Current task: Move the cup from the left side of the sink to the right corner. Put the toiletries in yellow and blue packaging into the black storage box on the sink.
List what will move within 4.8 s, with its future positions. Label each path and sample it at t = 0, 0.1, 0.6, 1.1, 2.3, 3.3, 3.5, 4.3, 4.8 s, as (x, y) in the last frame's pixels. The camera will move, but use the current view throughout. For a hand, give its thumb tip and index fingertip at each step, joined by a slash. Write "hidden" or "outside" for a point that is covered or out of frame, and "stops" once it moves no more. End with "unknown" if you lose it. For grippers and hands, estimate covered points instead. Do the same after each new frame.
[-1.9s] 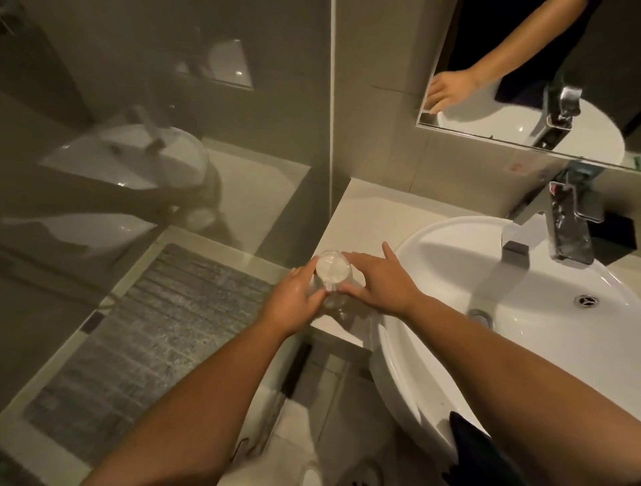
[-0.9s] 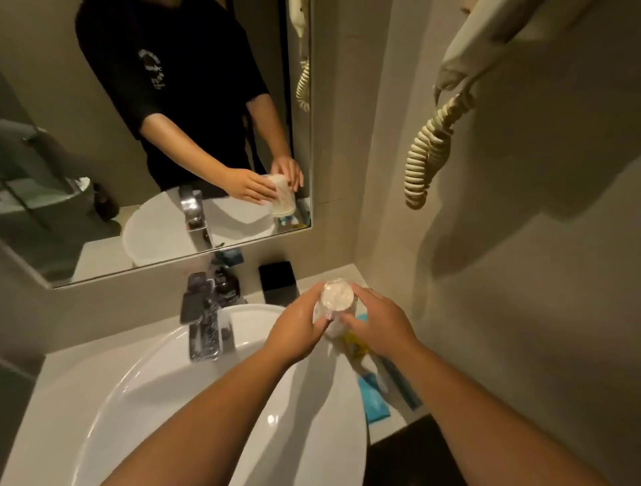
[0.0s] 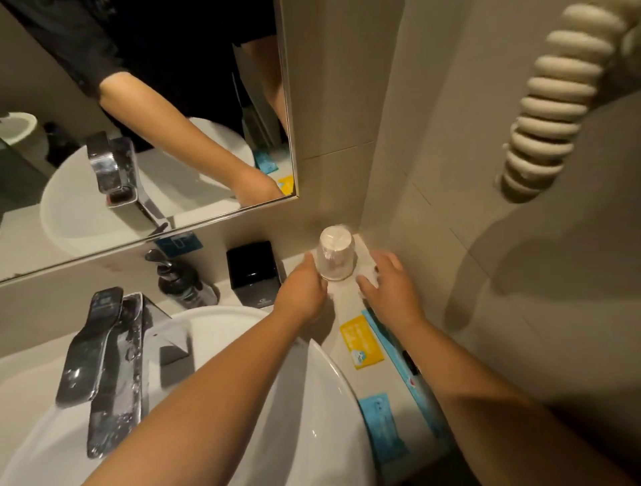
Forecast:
small yellow packet: (362, 342) (362, 342) (368, 349) (345, 361) (240, 239) (242, 262) stops
small blue packet: (382, 426) (382, 426) (375, 420) (370, 351) (247, 257) (249, 274) stops
translucent packet with black label: (411, 363) (411, 363) (411, 363) hidden hidden hidden (407, 352) (256, 207) (254, 255)
left hand: (323, 277)/(316, 260) (334, 302)/(328, 292) (363, 338)/(357, 330) (341, 324)/(341, 345) (227, 241)/(223, 237) (273, 344)/(254, 314) (276, 355)/(252, 320) (274, 371)/(258, 342) (275, 366)/(254, 332)
right hand: (358, 275)/(369, 251) (383, 317)/(383, 306) (369, 426)/(386, 415) (381, 361)/(377, 352) (248, 241)/(252, 242) (386, 329)/(383, 332) (413, 365)/(412, 350) (254, 217)/(255, 227) (255, 247)/(267, 235)

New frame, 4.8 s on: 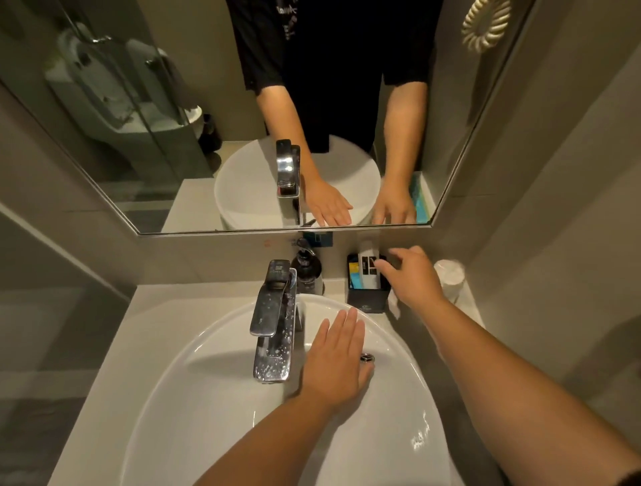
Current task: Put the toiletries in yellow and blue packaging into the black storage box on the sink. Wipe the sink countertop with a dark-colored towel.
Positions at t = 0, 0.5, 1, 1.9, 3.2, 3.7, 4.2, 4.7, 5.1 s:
long blue toothbrush packet: (500, 405) (489, 401) (452, 284) (373, 253) stops
left hand: (368, 367)/(353, 331) (370, 363)/(354, 324) (370, 297)/(378, 295) (358, 270)/(359, 273) outside outside outside outside unknown
right hand: (378, 259)/(387, 251) (495, 411)/(501, 409) (447, 284)/(447, 294) (377, 266)/(378, 264) outside outside outside outside outside

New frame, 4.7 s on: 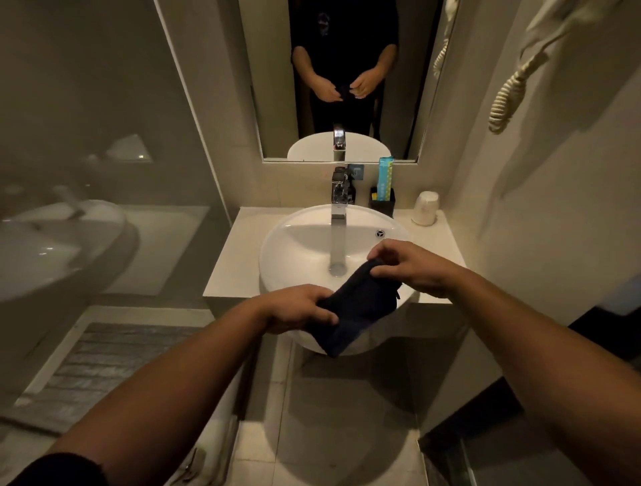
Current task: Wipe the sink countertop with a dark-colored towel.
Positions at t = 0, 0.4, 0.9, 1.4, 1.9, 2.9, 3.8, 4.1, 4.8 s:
dark navy towel: (356, 306) (319, 293) (183, 227) (254, 212) (249, 225) (228, 270) (255, 237) (239, 276) (262, 329)
left hand: (339, 320)/(346, 315) (319, 293)/(323, 289) (186, 230)/(181, 229) (244, 213)/(251, 205) (245, 231)/(249, 219) (218, 258)/(229, 258) (266, 247)/(275, 233) (246, 286)/(258, 268) (254, 315)/(264, 318)
right hand: (371, 271)/(366, 261) (312, 257)/(307, 250) (308, 234)/(311, 231) (317, 236)/(321, 219) (317, 240)/(320, 218) (310, 243)/(316, 214) (311, 244)/(318, 218) (309, 243)/(317, 214) (301, 235)/(311, 224)

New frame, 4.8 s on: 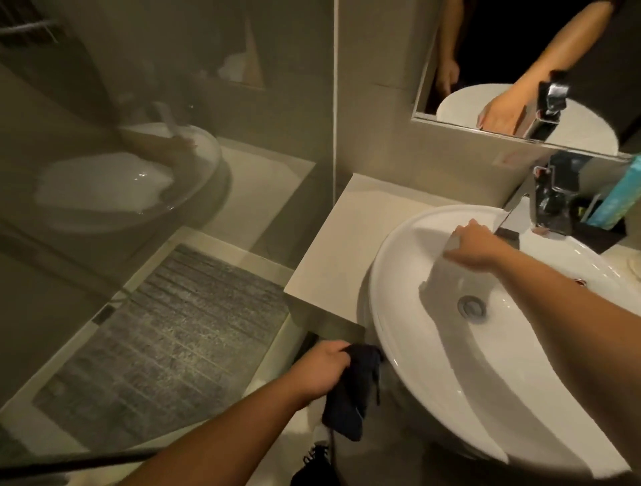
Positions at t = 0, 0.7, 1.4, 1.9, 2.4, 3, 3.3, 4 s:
dark navy towel: (354, 386) (484, 279) outside outside outside (495, 442) (491, 432) (491, 448)
left hand: (347, 360)/(359, 367) (450, 295)/(477, 250) (591, 384)/(610, 358) outside outside (460, 374)/(455, 367) (456, 367)/(448, 357) (464, 450)/(468, 420)
right hand: (443, 250)/(460, 234) (503, 245)/(468, 257) outside outside outside (565, 433)/(570, 419) (561, 422)/(569, 404) (518, 477)/(513, 430)

